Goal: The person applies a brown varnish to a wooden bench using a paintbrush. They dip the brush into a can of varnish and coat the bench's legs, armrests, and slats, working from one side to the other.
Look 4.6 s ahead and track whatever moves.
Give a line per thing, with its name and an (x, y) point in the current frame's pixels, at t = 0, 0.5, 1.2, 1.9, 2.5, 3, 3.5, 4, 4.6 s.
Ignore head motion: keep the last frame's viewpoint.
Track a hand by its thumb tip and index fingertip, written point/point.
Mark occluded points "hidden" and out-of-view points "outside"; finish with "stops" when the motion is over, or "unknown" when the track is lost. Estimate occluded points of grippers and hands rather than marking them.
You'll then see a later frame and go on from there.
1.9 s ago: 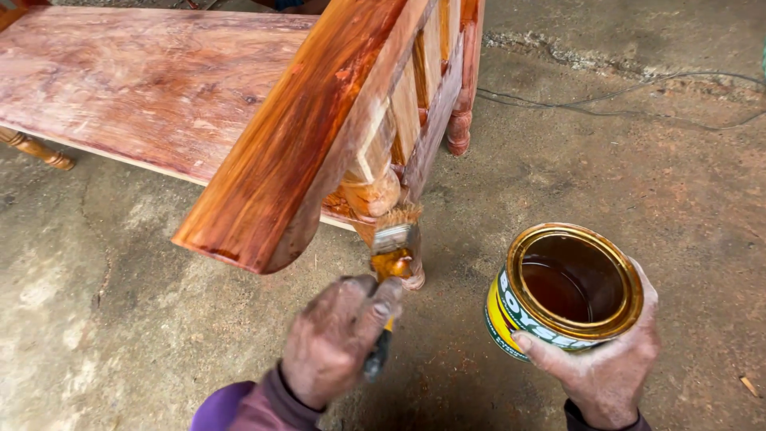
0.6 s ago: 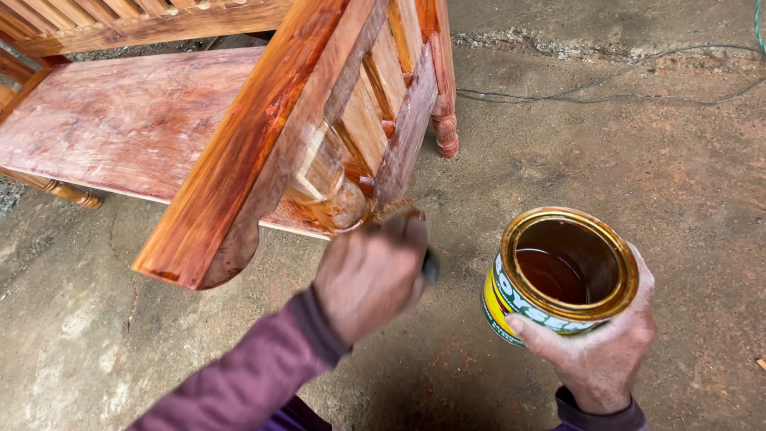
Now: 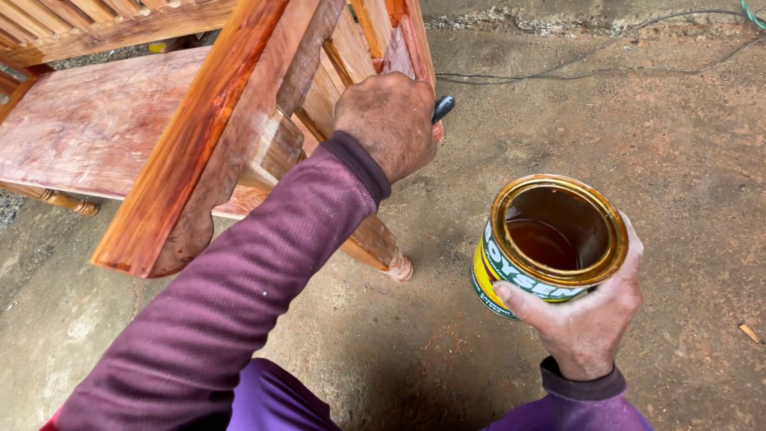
paintbrush with yellow and black handle: (438, 110) (428, 137) (336, 246) (356, 247) (369, 229) (393, 194) (393, 247) (239, 288) (231, 216)
open Boysen varnish can: (549, 248) (548, 247) (554, 249) (553, 254) (554, 254) (554, 253) (574, 256) (564, 256) (546, 246)
left hand: (417, 130)/(406, 118) (398, 151)/(383, 150) (337, 285)/(341, 256) (354, 290)/(367, 253) (375, 271)/(378, 231) (416, 210)/(405, 216) (411, 266)/(399, 259) (242, 293)/(245, 275) (246, 202)/(254, 205)
right hand: (498, 278)/(603, 215) (499, 278)/(600, 215) (505, 284)/(605, 215) (507, 286)/(605, 214) (507, 285)/(605, 213) (509, 284)/(606, 216) (529, 280)/(626, 228) (521, 282)/(613, 223) (510, 272)/(590, 216)

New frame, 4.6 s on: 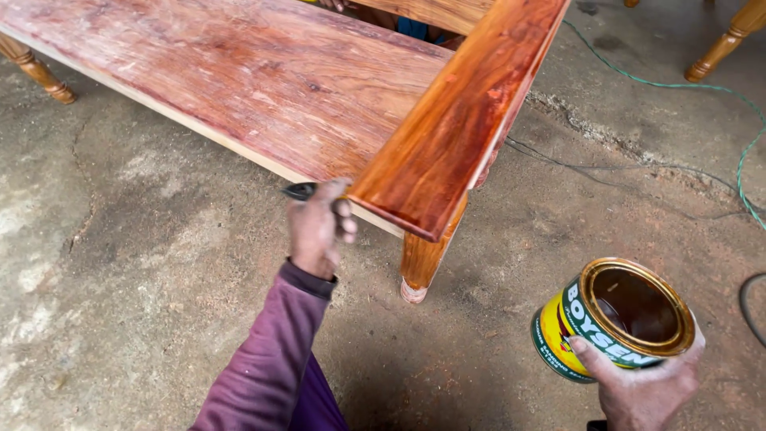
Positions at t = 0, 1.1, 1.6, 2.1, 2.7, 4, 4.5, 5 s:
paintbrush with yellow and black handle: (314, 194) (396, 256) (412, 241) (411, 246) (430, 251) (450, 249) (579, 133) (599, 113)
open Boysen varnish can: (614, 321) (626, 319) (617, 320) (623, 322) (620, 320) (621, 316) (643, 310) (659, 318)
left hand: (333, 185)/(339, 190) (409, 298)/(421, 274) (411, 283)/(424, 263) (411, 297)/(427, 269) (422, 297)/(448, 265) (441, 284)/(469, 260) (553, 134)/(538, 124) unknown
right hand: (572, 334)/(663, 307) (580, 339)/(680, 306) (571, 339)/(674, 299) (575, 341)/(682, 305) (571, 339)/(678, 301) (569, 334)/(685, 301) (591, 318)/(702, 299) (604, 324)/(718, 308)

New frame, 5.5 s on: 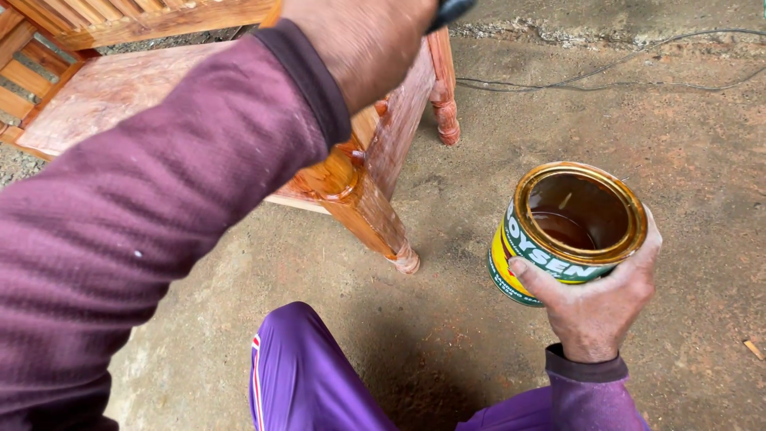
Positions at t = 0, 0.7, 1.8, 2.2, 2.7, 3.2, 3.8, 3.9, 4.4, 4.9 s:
paintbrush with yellow and black handle: (445, 12) hidden (384, 162) (429, 126) (414, 132) (376, 180) (395, 221) (377, 202) (329, 247) (332, 283)
open Boysen varnish can: (569, 233) (573, 235) (569, 237) (567, 243) (567, 246) (568, 245) (569, 248) (569, 248) (573, 254) (572, 247)
left hand: (401, 21)/(412, 15) (402, 2)/(406, 6) (428, 189)/(412, 193) (459, 161)/(441, 158) (444, 171)/(431, 170) (418, 203)/(401, 205) (400, 249)/(394, 232) (373, 234)/(380, 203) (319, 283)/(335, 250) (342, 332)/(344, 294)
right hand: (512, 256)/(624, 207) (517, 256)/(631, 208) (525, 257)/(626, 210) (523, 262)/(627, 216) (522, 264)/(630, 214) (524, 264)/(631, 219) stops

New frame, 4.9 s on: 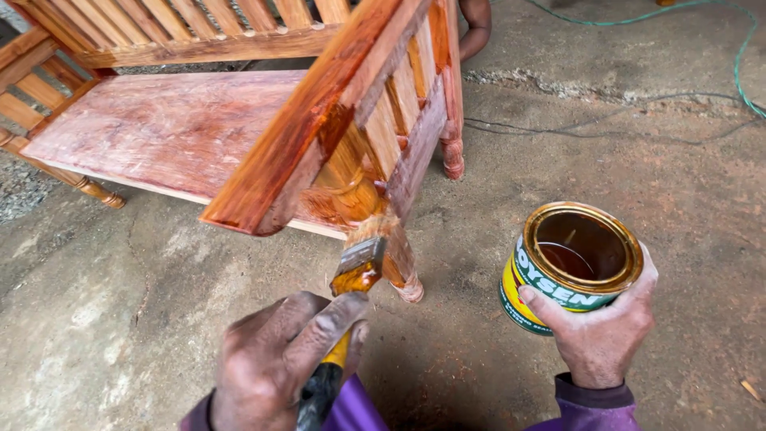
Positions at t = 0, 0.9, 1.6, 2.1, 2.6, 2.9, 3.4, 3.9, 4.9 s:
paintbrush with yellow and black handle: (351, 291) (370, 268) (448, 265) (467, 178) (411, 184) (418, 110) (419, 158) (406, 114) (378, 201)
open Boysen varnish can: (571, 267) (572, 255) (539, 281) (518, 298) (522, 288) (526, 283) (520, 275) (526, 274) (524, 270)
left hand: (358, 340)/(364, 301) (380, 303)/(377, 290) (486, 292)/(461, 283) (462, 166)/(433, 165) (374, 199)/(384, 172) (386, 126)/(387, 107) (390, 153)/(390, 138) (390, 138)/(383, 133) (349, 214)/(350, 177)
right hand: (529, 285)/(624, 245) (534, 280)/(621, 224) unknown

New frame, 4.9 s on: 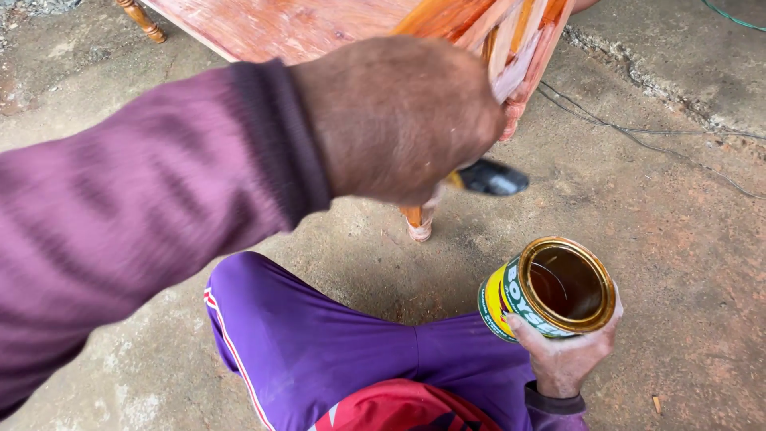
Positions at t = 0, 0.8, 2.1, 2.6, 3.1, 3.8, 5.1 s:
paintbrush with yellow and black handle: (462, 177) (493, 165) (558, 8) outside outside (576, 1) outside
open Boysen varnish can: (548, 292) (546, 288) (560, 300) (564, 301) (561, 304) (560, 302) (565, 299)
left hand: (427, 178)/(444, 141) (440, 170)/(459, 138) (534, 33)/(534, 38) unknown
right hand: (510, 311)/(599, 278) (509, 309)/(599, 276) (521, 316)/(615, 290) (523, 315)/(621, 293) stops

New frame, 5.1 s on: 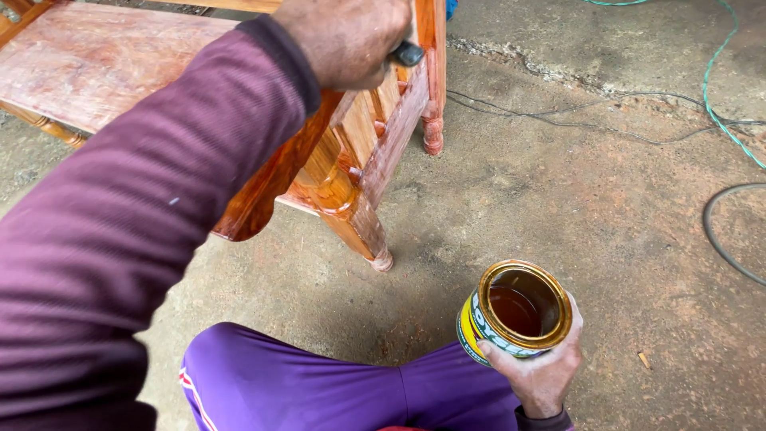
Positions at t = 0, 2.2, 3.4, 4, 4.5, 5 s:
paintbrush with yellow and black handle: (403, 53) outside hidden outside outside outside
open Boysen varnish can: (515, 312) outside outside outside outside outside
left hand: (374, 48)/(380, 39) outside unknown
right hand: (482, 339)/(562, 294) outside outside unknown

